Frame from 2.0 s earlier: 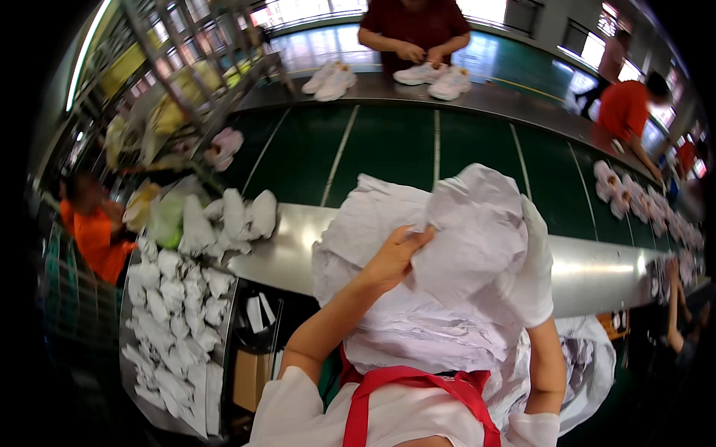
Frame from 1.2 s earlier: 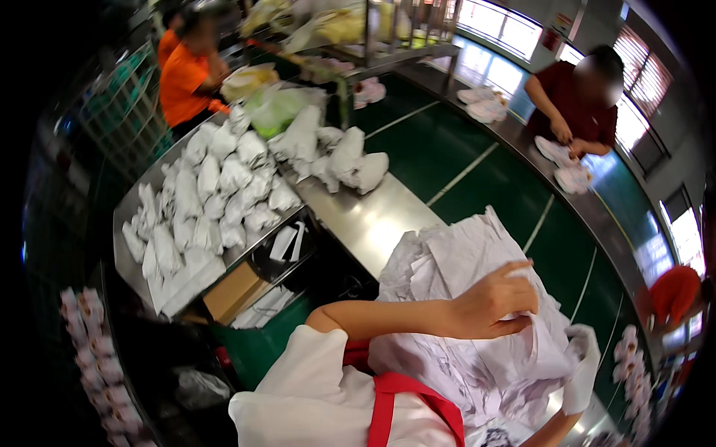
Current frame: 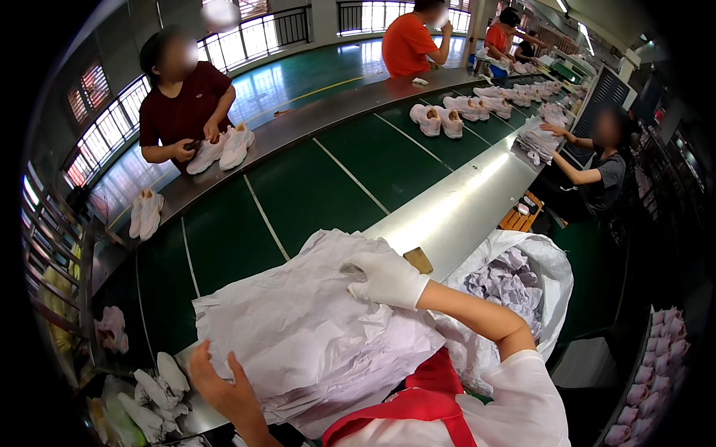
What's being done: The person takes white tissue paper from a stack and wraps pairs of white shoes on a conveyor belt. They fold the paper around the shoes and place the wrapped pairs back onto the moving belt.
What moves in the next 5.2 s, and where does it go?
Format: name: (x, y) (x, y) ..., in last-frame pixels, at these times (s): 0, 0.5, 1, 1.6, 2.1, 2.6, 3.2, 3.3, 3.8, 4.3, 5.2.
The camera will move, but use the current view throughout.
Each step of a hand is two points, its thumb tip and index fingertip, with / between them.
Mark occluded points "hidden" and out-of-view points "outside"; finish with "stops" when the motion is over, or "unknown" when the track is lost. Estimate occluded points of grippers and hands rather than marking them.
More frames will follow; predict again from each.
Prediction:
white tissue paper sheet: (293, 313) (310, 310) (318, 326) stops
white tissue paper sheet: hidden hidden hidden hidden (507, 295) (514, 294) (495, 286) (491, 295) (438, 240) (354, 231) (313, 319)
left hand: (226, 354)/(206, 344) (304, 340)/(282, 302) (263, 329)/(226, 297) (268, 297)/(250, 274) (338, 336)/(330, 296) (340, 338)/(338, 297) (343, 336)/(341, 295) unknown
right hand: (354, 287)/(349, 267) (339, 308)/(333, 282) (355, 330)/(347, 288) (363, 363)/(334, 338) (500, 296)/(520, 288) (545, 294)/(548, 290) (498, 320)/(497, 316) (519, 294)/(516, 290) (497, 225)/(467, 216) (440, 191)/(434, 174) (378, 307)/(369, 277)

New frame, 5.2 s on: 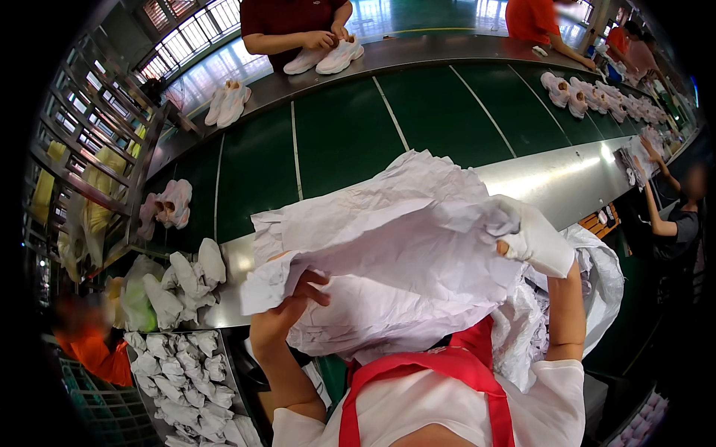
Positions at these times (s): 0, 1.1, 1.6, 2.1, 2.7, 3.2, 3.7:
white tissue paper sheet: (392, 240) (371, 248) (381, 256) stops
left hand: (305, 299)/(301, 263) (398, 267)/(401, 237) (376, 259)/(363, 202) unknown
right hand: (488, 246)/(478, 215) (412, 262)/(405, 216) (420, 261)/(419, 212) (547, 269)/(552, 259) (533, 306)/(540, 297) (528, 309)/(534, 304) (525, 303)/(529, 297)

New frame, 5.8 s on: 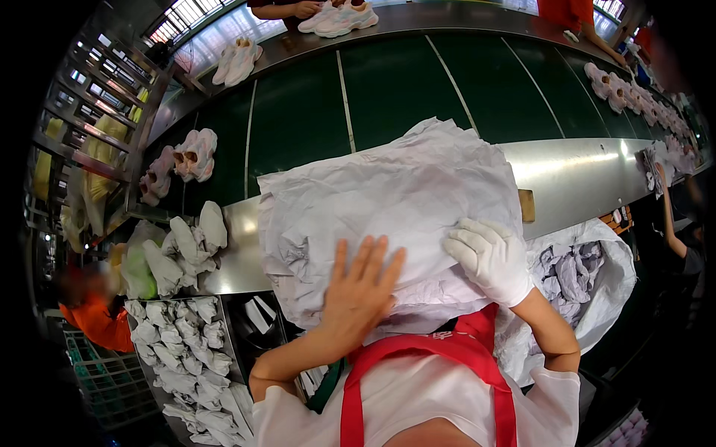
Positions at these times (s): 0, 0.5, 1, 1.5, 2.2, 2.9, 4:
white tissue paper sheet: (386, 223) (396, 314) (387, 227) (378, 227) (356, 216) stops
white tissue paper sheet: hidden hidden hidden hidden (595, 278) (560, 285) (471, 202)
left hand: (386, 295)/(399, 251) (264, 324)/(250, 291) (310, 203)/(300, 195) (402, 248)/(414, 201) (348, 200)/(327, 156) (426, 235)/(427, 185) (438, 247)/(444, 205)
right hand: (461, 255)/(451, 244) (532, 254)/(529, 255) (458, 229)/(465, 181) (408, 247)/(401, 205) (430, 203)/(439, 165) (549, 284)/(559, 280) (471, 233)/(479, 183)

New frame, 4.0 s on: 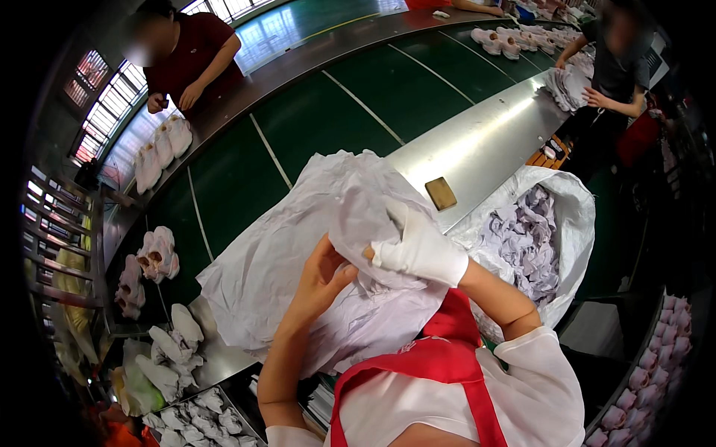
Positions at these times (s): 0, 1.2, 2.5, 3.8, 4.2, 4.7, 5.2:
white tissue paper sheet: (375, 218) (334, 264) (334, 264) hidden hidden hidden hidden
bundle of white tissue sheets: (571, 86) (571, 86) (564, 228) (317, 271) (325, 254) (323, 268) (323, 268)
left hand: (352, 273)/(345, 235) (345, 269)/(346, 247) (448, 147)/(449, 148) (252, 276)/(260, 249) (267, 266)/(268, 238) (298, 289)/(267, 257) (330, 243)/(302, 198)
right hand: (367, 249)/(362, 202) (610, 193)/(592, 182) (578, 238)/(574, 233) (370, 348)/(360, 339) (313, 338)/(272, 298) (347, 260)/(331, 217) (347, 266)/(338, 224)

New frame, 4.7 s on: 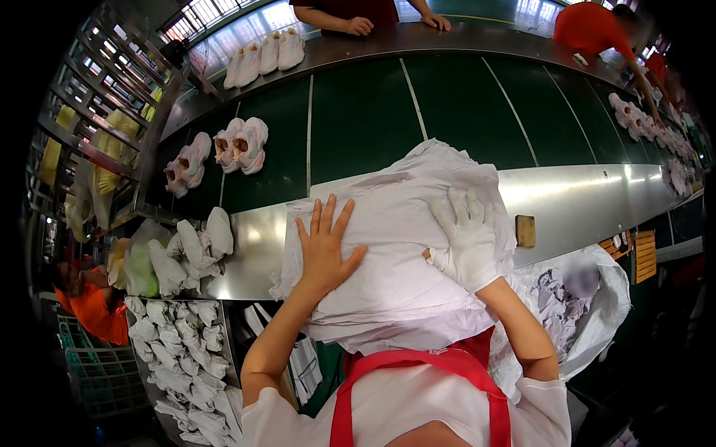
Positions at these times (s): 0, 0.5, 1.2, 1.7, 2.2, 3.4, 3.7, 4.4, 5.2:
white tissue paper sheet: hidden hidden hidden hidden (698, 291) (575, 232) (483, 245) (418, 237) (387, 256)
left hand: (362, 251)/(350, 207) (423, 227)/(420, 172) (428, 245)/(422, 193) (404, 218)/(405, 172) (305, 200)/(301, 184) (473, 316)/(504, 240) (450, 283)/(460, 237) (276, 241)/(264, 205) (358, 261)/(332, 218)
right hand: (427, 250)/(434, 203) (424, 256)/(435, 212) (440, 277)/(456, 250) (428, 227)/(433, 181) (443, 214)/(457, 174) (606, 245)/(595, 230) (514, 295)/(486, 207) (406, 257)/(409, 209) (440, 235)/(458, 191)

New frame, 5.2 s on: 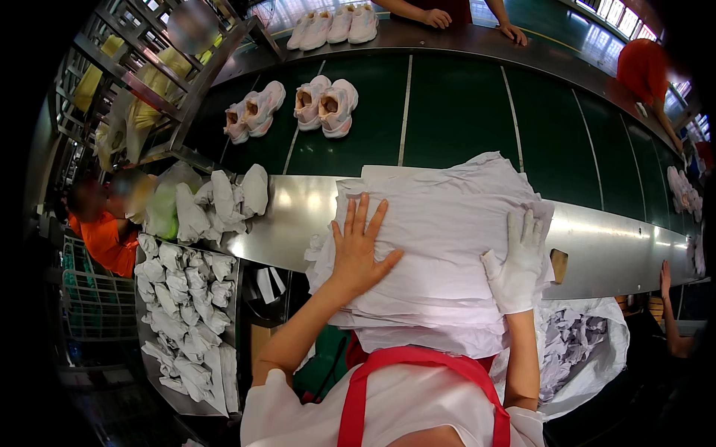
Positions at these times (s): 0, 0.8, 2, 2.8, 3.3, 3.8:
white tissue paper sheet: hidden hidden (599, 315) (520, 226) (532, 217) (550, 210)
left hand: (399, 255)/(385, 205) (485, 260)/(509, 220) (500, 282)/(530, 253) (483, 206)/(484, 181) (473, 208)/(469, 161) (478, 259)/(506, 236)
right hand: (485, 252)/(514, 214) (494, 266)/(521, 238) (585, 338)/(591, 323) (562, 236)/(562, 224) (566, 241)/(587, 203) (584, 259)/(616, 215)

